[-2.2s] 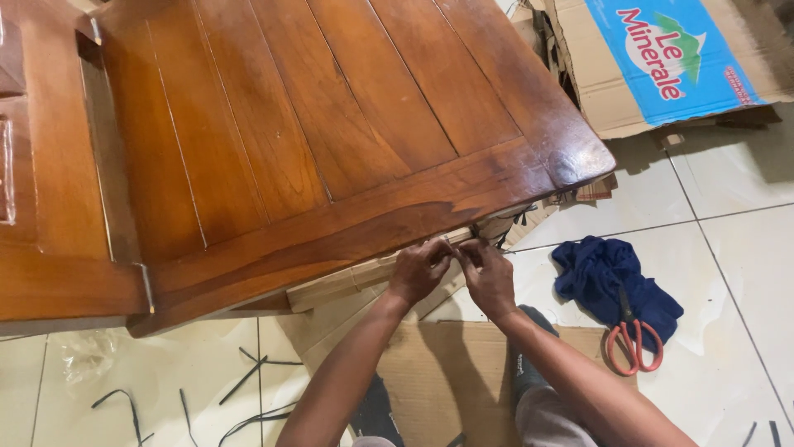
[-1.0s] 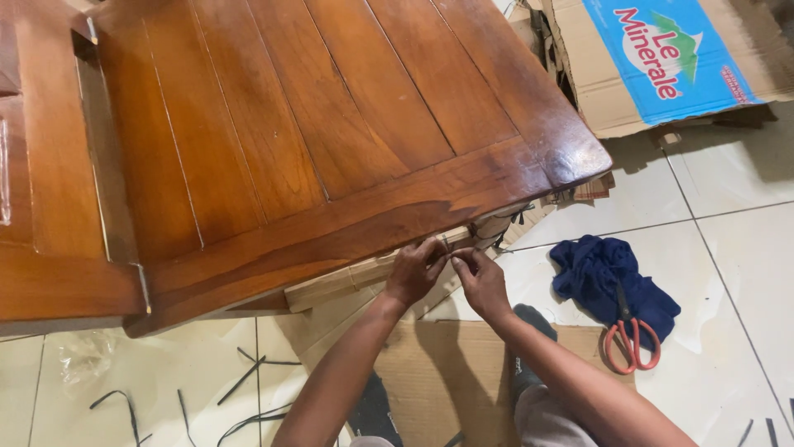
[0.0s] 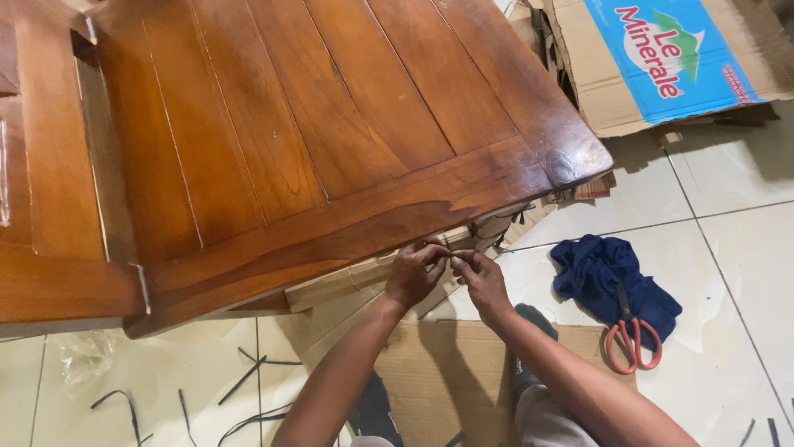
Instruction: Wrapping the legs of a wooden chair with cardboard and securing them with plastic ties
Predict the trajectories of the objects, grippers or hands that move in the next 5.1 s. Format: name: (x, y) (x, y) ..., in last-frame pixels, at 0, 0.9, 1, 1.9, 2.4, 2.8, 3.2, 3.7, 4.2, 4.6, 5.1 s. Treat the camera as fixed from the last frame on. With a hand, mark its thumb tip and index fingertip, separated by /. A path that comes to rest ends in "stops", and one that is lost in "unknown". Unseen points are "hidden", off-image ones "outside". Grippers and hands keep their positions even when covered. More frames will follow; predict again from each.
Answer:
black plastic tie: hidden hidden hidden hidden hidden hidden hidden (365, 347) (336, 344) (313, 353) (375, 402)
left hand: (447, 260)/(450, 257) (447, 257)/(447, 254) (448, 257)/(448, 253) (446, 254)/(446, 250) (445, 257)/(446, 251) (435, 260)/(445, 252) (379, 298)/(388, 291) (349, 372)/(353, 356) (338, 354)/(333, 343) (319, 361)/(314, 354) (383, 387)/(365, 369)
right hand: (451, 259)/(451, 254) (454, 263)/(455, 263) (455, 266)/(456, 266) (454, 276)/(458, 280) (453, 287)/(457, 293) (443, 308)/(447, 308) (441, 316)/(444, 312) (453, 332)/(451, 325) (483, 336)/(483, 328) (532, 342)/(531, 331) (504, 364)/(497, 343)

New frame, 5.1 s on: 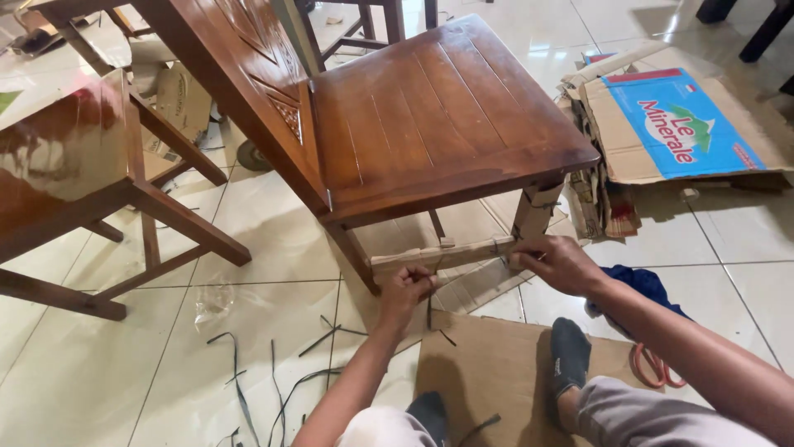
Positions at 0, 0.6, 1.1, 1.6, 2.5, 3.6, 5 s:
black plastic tie: (432, 293) (480, 291) (490, 284) (464, 290) (440, 284) (424, 266) (428, 252)
left hand: (439, 280)/(427, 274) (465, 290)/(460, 290) (428, 270)/(430, 250) (423, 265)/(426, 252) (421, 268)/(420, 254) (419, 242)/(419, 251) (424, 254)/(425, 249)
right hand: (516, 265)/(513, 258) (476, 275)/(475, 285) (478, 272)/(476, 276) (463, 290)/(465, 293) (435, 269)/(434, 267) (432, 272)/(428, 272) (432, 248)/(434, 250)

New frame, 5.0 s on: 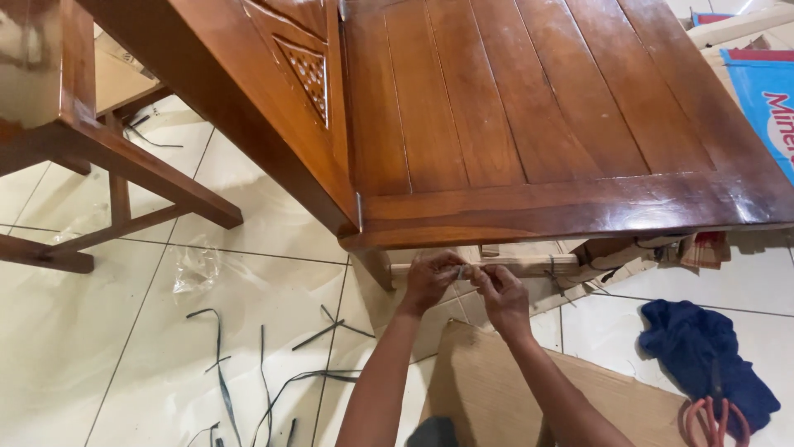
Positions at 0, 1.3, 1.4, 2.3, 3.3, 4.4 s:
left hand: (461, 271)/(464, 266) (468, 267)/(469, 266) (468, 271)/(469, 268) (464, 275)/(465, 265) (458, 255)/(460, 255) (457, 252)/(449, 255)
right hand: (477, 270)/(477, 271) (477, 270)/(477, 270) (479, 268)/(478, 265) (473, 274)/(471, 275) (478, 276)/(475, 270) (480, 319)/(476, 315)

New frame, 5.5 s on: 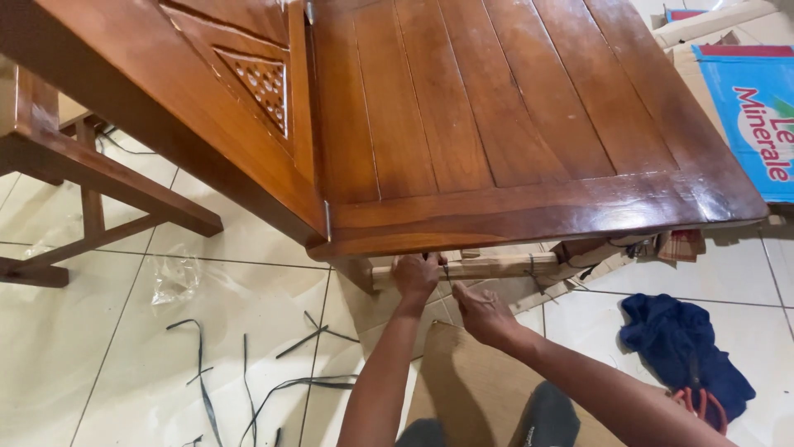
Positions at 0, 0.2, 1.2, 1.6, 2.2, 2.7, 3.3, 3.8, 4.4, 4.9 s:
left hand: (437, 249)/(430, 258) (437, 252)/(428, 256) (448, 273)/(451, 265) (452, 275)/(446, 267) (446, 279)/(441, 265) (444, 278)/(444, 272) (444, 280)/(443, 275) (440, 272)/(438, 270) stops
right hand: (462, 301)/(454, 296) (461, 302)/(456, 299) (454, 293)/(449, 285) (454, 276)/(453, 275) (455, 274)/(453, 270) (452, 277)/(453, 274) (452, 276)/(452, 275) (462, 290)/(460, 285) (460, 306)/(459, 305) (461, 302)/(452, 297)

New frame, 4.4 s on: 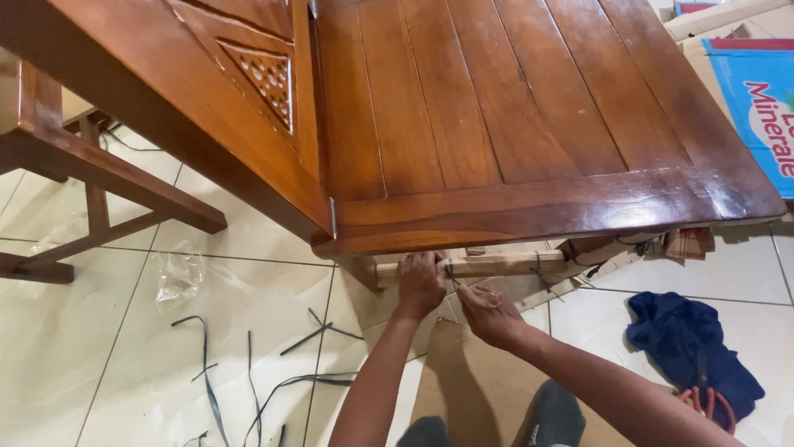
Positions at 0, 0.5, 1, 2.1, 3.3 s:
left hand: (444, 265)/(441, 262) (442, 265)/(439, 262) (437, 278)/(436, 258) (414, 277)/(412, 258) (432, 281)/(415, 263)
right hand: (463, 303)/(463, 302) (465, 298)/(456, 293) (488, 312)/(483, 306) (498, 308)/(493, 306) (492, 279)/(488, 244)

